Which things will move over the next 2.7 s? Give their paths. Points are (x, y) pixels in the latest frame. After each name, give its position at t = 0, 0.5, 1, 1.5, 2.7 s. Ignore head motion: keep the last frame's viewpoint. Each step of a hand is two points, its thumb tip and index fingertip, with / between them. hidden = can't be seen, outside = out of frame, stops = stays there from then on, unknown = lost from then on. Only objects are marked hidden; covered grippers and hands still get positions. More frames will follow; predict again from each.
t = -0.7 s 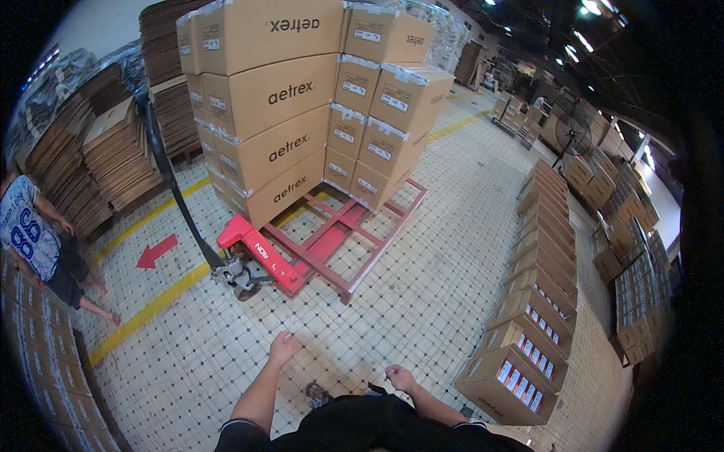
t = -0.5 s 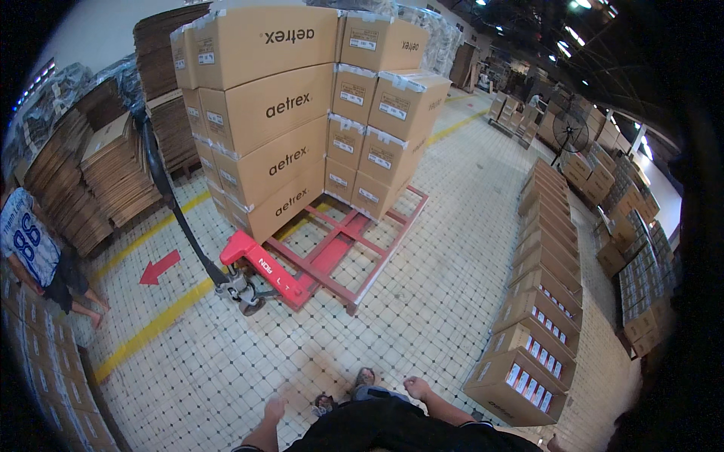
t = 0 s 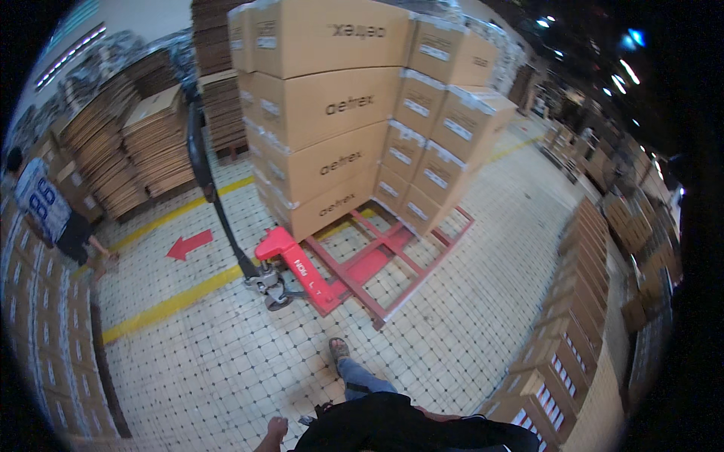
left hand: (287, 424)/(286, 424) (285, 384)/(277, 387) (296, 379)/(293, 383) (285, 366)/(280, 369) (277, 363)/(277, 371)
right hand: (400, 409)/(403, 409) (363, 323)/(366, 326) (368, 320)/(368, 320) (322, 290)/(327, 291) (150, 215)/(140, 224)

